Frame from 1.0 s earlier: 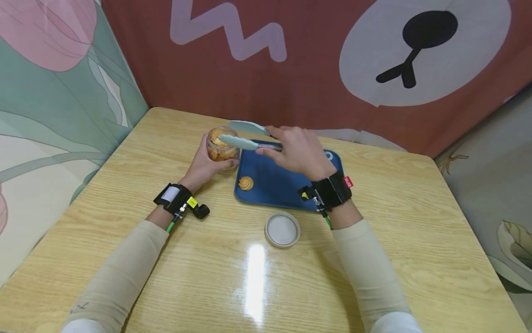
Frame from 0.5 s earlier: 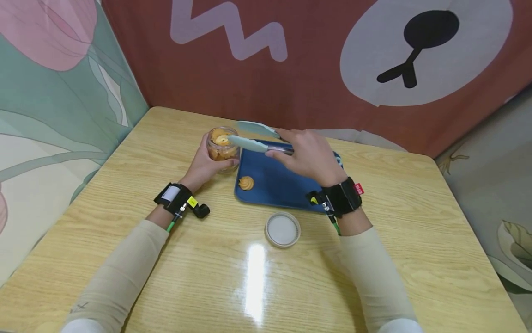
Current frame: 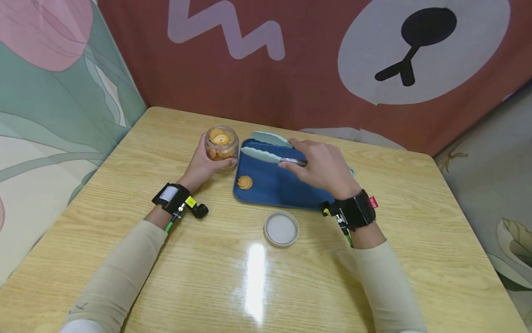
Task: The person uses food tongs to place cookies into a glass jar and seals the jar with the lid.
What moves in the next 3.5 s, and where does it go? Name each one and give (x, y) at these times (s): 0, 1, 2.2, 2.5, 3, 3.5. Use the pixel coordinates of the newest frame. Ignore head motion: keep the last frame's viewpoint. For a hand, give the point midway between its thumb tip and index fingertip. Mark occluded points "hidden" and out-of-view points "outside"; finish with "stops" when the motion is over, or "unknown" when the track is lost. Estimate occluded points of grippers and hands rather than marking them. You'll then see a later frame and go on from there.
light blue food tongs: (287, 155) (286, 184) (286, 183) (287, 177) (285, 163) (277, 142)
swirled golden cookie: (244, 182) (244, 182) (246, 181) (247, 175) (242, 159) (235, 137)
right hand: (286, 153) (281, 185) (281, 183) (283, 178) (281, 163) (274, 145)

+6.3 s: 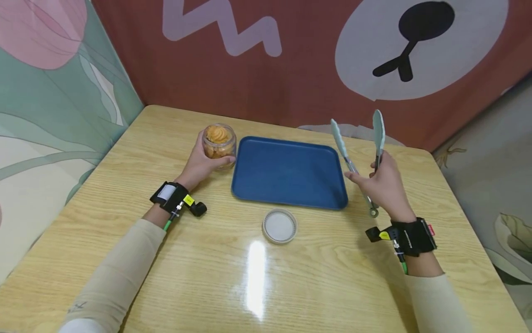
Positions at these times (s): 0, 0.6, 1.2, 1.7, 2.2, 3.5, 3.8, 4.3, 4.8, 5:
light blue food tongs: (364, 161) (368, 181) stops
glass cookie jar: (219, 142) (219, 142) (219, 142) (219, 143) (219, 142) (219, 143) (219, 143) (219, 143) (222, 143) (235, 145)
white jar lid: (279, 226) (279, 226) (279, 226) (279, 226) (279, 226) (281, 215) (283, 206) (293, 194) (307, 160) (304, 151)
swirled golden cookie: (217, 134) (217, 134) (217, 134) (217, 134) (217, 134) (217, 134) (217, 134) (217, 134) (223, 134) (235, 134)
left hand: (225, 141) (225, 141) (225, 141) (225, 141) (226, 141) (225, 142) (224, 142) (225, 142) (230, 141) (244, 144)
right hand: (361, 167) (366, 193) (365, 194) (358, 175) (286, 218) (279, 218) (289, 218) (291, 193) (303, 160) (299, 152)

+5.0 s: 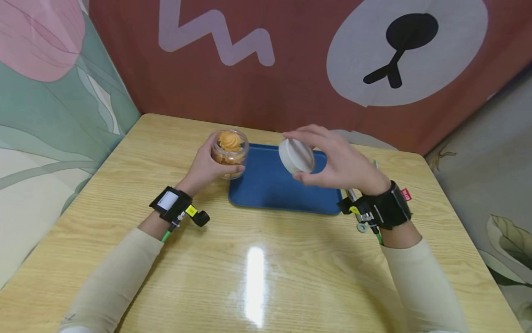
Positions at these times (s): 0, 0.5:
glass cookie jar: (229, 152) (269, 183)
white jar lid: (297, 156) (286, 162)
swirled golden cookie: (229, 141) (270, 174)
left hand: (239, 151) (279, 180)
right hand: (291, 158) (282, 165)

